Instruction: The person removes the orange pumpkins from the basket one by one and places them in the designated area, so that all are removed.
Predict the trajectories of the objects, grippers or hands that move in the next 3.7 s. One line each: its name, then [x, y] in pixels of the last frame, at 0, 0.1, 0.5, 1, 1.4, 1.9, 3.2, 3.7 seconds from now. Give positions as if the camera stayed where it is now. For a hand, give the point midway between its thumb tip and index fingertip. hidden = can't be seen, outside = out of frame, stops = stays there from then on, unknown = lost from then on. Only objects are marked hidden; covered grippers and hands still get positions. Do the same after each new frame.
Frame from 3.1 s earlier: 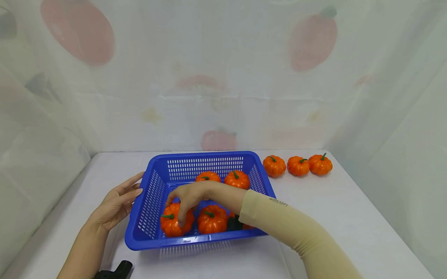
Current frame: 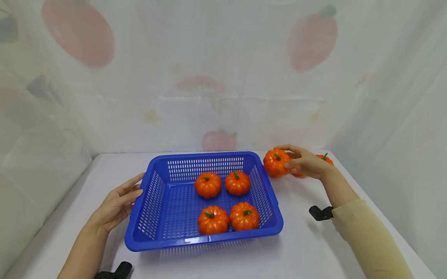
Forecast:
small orange pumpkin: hidden [279, 166] [281, 177] [281, 188] stops

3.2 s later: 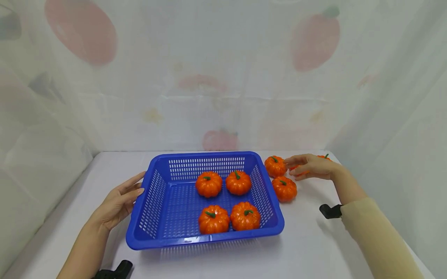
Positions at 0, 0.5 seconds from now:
right hand: [283, 168] [263, 147]

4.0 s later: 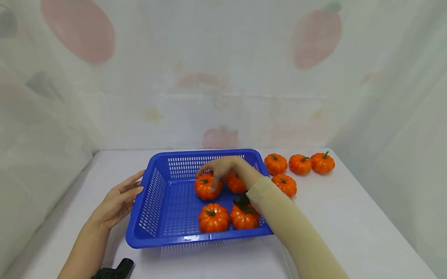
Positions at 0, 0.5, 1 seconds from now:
small orange pumpkin: hidden [206, 185] [206, 175]

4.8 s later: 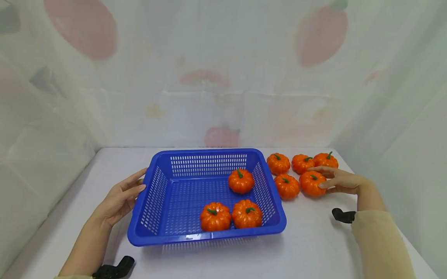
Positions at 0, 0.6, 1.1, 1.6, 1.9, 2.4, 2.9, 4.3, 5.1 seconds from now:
right hand: [310, 178] [311, 181] [311, 181] [312, 181] [314, 179] [316, 172] [310, 156] [229, 179] [205, 203]

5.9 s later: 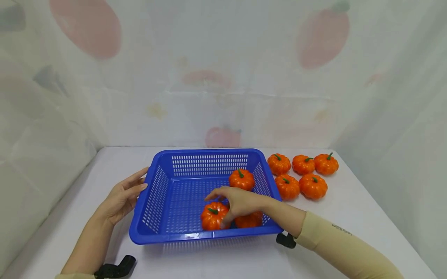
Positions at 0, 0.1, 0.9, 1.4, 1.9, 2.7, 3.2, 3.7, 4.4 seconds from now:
small orange pumpkin: [216, 217] [216, 217] [215, 217] [215, 213] [214, 202] [222, 188] [239, 180] [255, 171] [281, 165]
right hand: [208, 215] [208, 216] [210, 218] [207, 213] [207, 202] [216, 186] [235, 177] [252, 167] [280, 162]

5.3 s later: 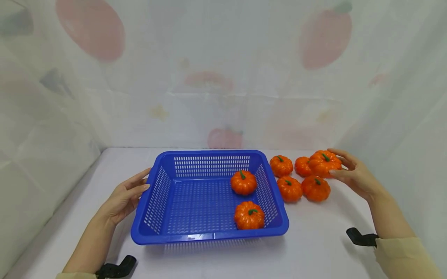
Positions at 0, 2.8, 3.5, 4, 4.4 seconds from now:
small orange pumpkin: [324, 164] hidden [344, 188] stops

